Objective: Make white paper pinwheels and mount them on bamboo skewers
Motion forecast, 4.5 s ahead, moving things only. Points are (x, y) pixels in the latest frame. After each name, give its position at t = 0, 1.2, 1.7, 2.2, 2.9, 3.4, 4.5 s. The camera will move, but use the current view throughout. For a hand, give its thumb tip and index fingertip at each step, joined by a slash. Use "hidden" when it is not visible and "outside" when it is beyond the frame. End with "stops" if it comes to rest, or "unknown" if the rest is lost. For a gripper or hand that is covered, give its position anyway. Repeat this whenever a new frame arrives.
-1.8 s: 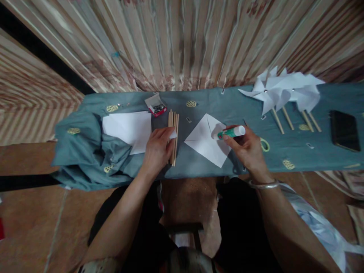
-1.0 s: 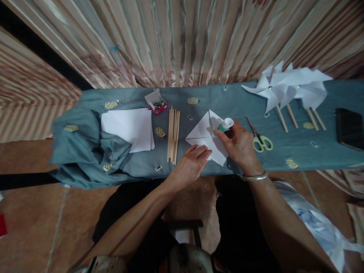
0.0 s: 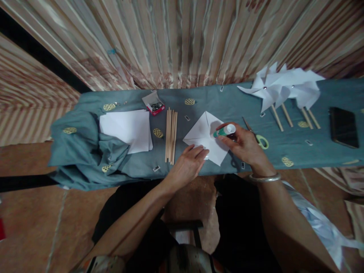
green and white glue stick: (225, 131) (221, 137) (218, 139) (204, 144) (156, 130) (161, 130) (163, 131)
white glue stick cap: hidden (201, 146) (201, 146) (190, 149) (146, 136) hidden (158, 141)
left hand: (204, 161)/(210, 153) (206, 151)/(203, 141) (205, 151)/(203, 140) (199, 153)/(198, 142) (150, 137)/(150, 132) (159, 140)/(156, 132) (211, 161)/(211, 153)
right hand: (219, 137)/(218, 132) (225, 133)/(224, 137) (219, 137)/(219, 139) (206, 145)/(206, 143) (211, 144)/(208, 139) (237, 138)/(233, 134) (226, 148)/(218, 141)

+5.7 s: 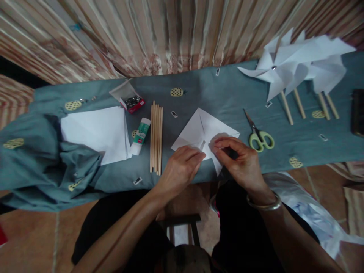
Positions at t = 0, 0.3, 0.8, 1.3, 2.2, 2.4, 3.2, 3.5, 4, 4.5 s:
left hand: (202, 161)/(206, 159) (201, 160)/(206, 157) (203, 157)/(205, 154) (202, 155)/(206, 155) (202, 155)/(206, 155) (203, 158)/(205, 153) (196, 157)/(203, 152) (181, 150)/(196, 143) (206, 169)/(207, 167) (205, 172)/(206, 169)
right hand: (215, 149)/(213, 149) (217, 149)/(212, 147) (219, 151)/(211, 150) (219, 152)/(208, 147) (212, 155)/(201, 141) (210, 154)/(200, 142) (232, 137)/(234, 121) (225, 144)/(230, 131) (229, 150)/(220, 144) (222, 164)/(218, 163)

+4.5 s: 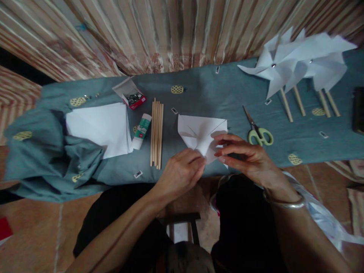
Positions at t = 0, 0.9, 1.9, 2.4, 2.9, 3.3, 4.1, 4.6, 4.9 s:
left hand: (204, 166)/(205, 164) (202, 165)/(207, 159) (201, 164)/(206, 159) (201, 164)/(206, 159) (202, 166)/(206, 160) (200, 164)/(205, 161) (190, 158)/(197, 155) (207, 174)/(206, 159) (204, 172)/(204, 165)
right hand: (220, 159)/(216, 157) (209, 146)/(206, 144) (210, 148)/(204, 147) (210, 151)/(198, 143) (206, 156)/(196, 144) (212, 149)/(197, 143) (227, 132)/(227, 123) (226, 147)/(228, 137) (224, 150)/(225, 140)

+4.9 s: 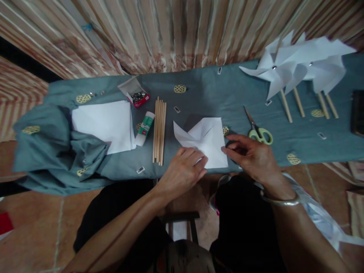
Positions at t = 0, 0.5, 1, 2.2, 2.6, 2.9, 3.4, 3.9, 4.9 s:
left hand: (205, 169)/(205, 163) (202, 166)/(203, 165) (200, 165)/(209, 154) (197, 177)/(211, 166) (199, 174)/(208, 162) stops
right hand: (224, 148)/(226, 139) (222, 157)/(214, 148) (215, 151)/(212, 154) (212, 153)/(212, 154) (210, 151)/(209, 153) (210, 151)/(209, 152) (209, 152)/(203, 151) (208, 153)/(197, 145) (207, 156)/(197, 142)

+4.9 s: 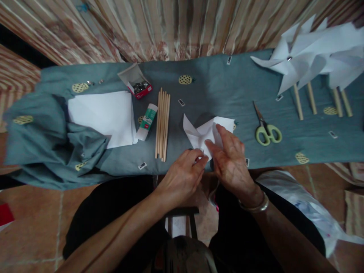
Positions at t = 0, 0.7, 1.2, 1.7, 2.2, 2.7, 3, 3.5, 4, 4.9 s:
white slit paper square for a pinwheel: (206, 140) (210, 139) (211, 142) (213, 143) (214, 139) stops
left hand: (203, 169)/(211, 162) (202, 166)/(209, 159) (202, 164)/(212, 157) (201, 164)/(210, 155) (214, 172)/(217, 160) (213, 163)/(212, 159) (210, 162)/(210, 159) (209, 161)/(207, 160) (208, 161)/(208, 161) (213, 167)/(218, 160)
right hand: (213, 153)/(203, 138) (232, 147)/(218, 129) (232, 129)/(229, 113) (226, 132)/(227, 113) (234, 144)/(237, 131) (235, 150)/(238, 137) (238, 149)/(240, 136) (240, 152)/(229, 150) (234, 154)/(230, 149) (219, 144)/(216, 144)

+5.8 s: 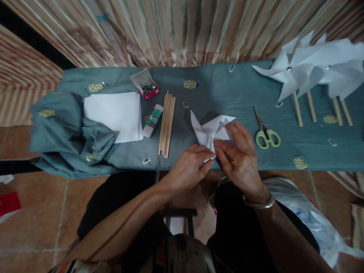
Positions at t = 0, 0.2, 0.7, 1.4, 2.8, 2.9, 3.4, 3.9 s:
left hand: (213, 161)/(218, 159) (213, 160)/(218, 158) (213, 158)/(218, 157) (213, 157)/(217, 157) (188, 151)/(192, 151) (185, 151)/(190, 151) (183, 154)/(189, 150) (194, 138)/(197, 140)

